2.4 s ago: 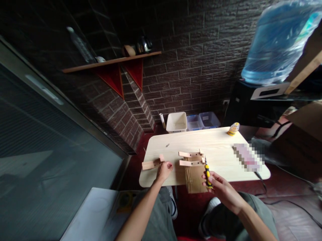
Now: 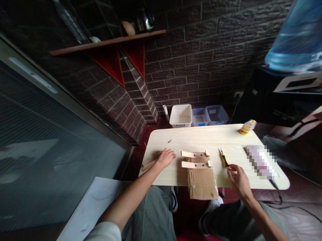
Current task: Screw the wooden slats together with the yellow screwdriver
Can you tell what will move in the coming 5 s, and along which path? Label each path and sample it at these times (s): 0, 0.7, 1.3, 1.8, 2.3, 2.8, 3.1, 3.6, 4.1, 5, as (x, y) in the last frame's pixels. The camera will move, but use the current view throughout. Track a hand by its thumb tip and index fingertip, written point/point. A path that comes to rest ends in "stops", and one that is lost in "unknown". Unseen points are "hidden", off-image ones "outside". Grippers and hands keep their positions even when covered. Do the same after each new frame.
wooden slat with two holes: (148, 166) (153, 164) (152, 165) (152, 165) (162, 172) (204, 196) (200, 184) (199, 176) stops
left hand: (177, 161)/(177, 156) (148, 171)/(150, 161) (147, 164)/(145, 162) (145, 161)/(144, 161) (159, 169)/(157, 169) (197, 202)/(194, 188) (196, 187)/(192, 178) (195, 180)/(192, 173) (172, 162)/(171, 159) (182, 176)/(181, 170)
right hand: (227, 170)/(229, 167) (231, 174)/(233, 171) (238, 178)/(239, 174) (238, 175)/(239, 172) (199, 200)/(202, 172) (218, 191)/(215, 192) (211, 182)/(208, 178) (212, 177)/(211, 174) stops

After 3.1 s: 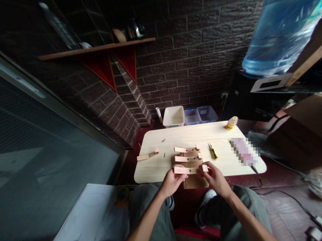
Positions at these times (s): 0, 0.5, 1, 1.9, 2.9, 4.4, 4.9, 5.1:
left hand: (187, 175)/(184, 169) (187, 170)/(184, 166) (166, 159)/(165, 157) (175, 169)/(174, 164) (171, 155)/(177, 155) (173, 157)/(181, 158) (188, 173)/(183, 166) (190, 171)/(185, 166)
right hand: (200, 170)/(198, 168) (201, 167)/(201, 164) (202, 169)/(202, 164) (203, 168)/(202, 164) (202, 157)/(200, 153) (197, 169)/(201, 152) (203, 169)/(202, 163) (203, 169)/(202, 162)

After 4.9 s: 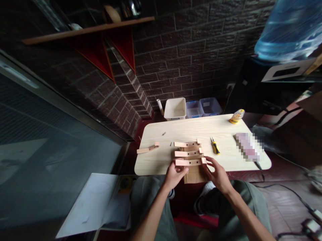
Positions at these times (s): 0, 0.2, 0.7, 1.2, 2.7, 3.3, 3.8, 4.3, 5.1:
yellow and black screwdriver: (215, 146) (215, 146) (215, 146) (215, 146) (215, 146) (215, 146) (215, 146) (215, 146) (226, 151)
small dark screw: (171, 144) (171, 144) (171, 144) (171, 144) (171, 144) (171, 144) (171, 144) (171, 144) (177, 149)
left hand: (187, 169)/(183, 161) (189, 167)/(185, 161) (189, 165)/(186, 160) (188, 165)/(186, 160) (188, 167)/(186, 161) (189, 167)/(186, 162) (189, 168)/(187, 161) (177, 168)/(175, 160) unknown
right hand: (204, 166)/(203, 158) (204, 165)/(203, 158) (204, 165)/(203, 158) (204, 164)/(203, 158) (202, 165)/(201, 159) (203, 165)/(202, 159) (205, 168)/(205, 161) (216, 146)/(219, 143) (224, 154)/(223, 155)

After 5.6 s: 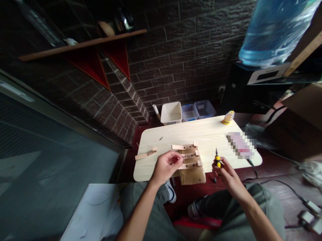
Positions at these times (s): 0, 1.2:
yellow and black screwdriver: (218, 161) (202, 167)
small dark screw: (181, 157) (175, 172)
left hand: (184, 160)/(182, 159) (180, 170)/(174, 170)
right hand: (215, 165)/(213, 163) (200, 172)/(196, 166)

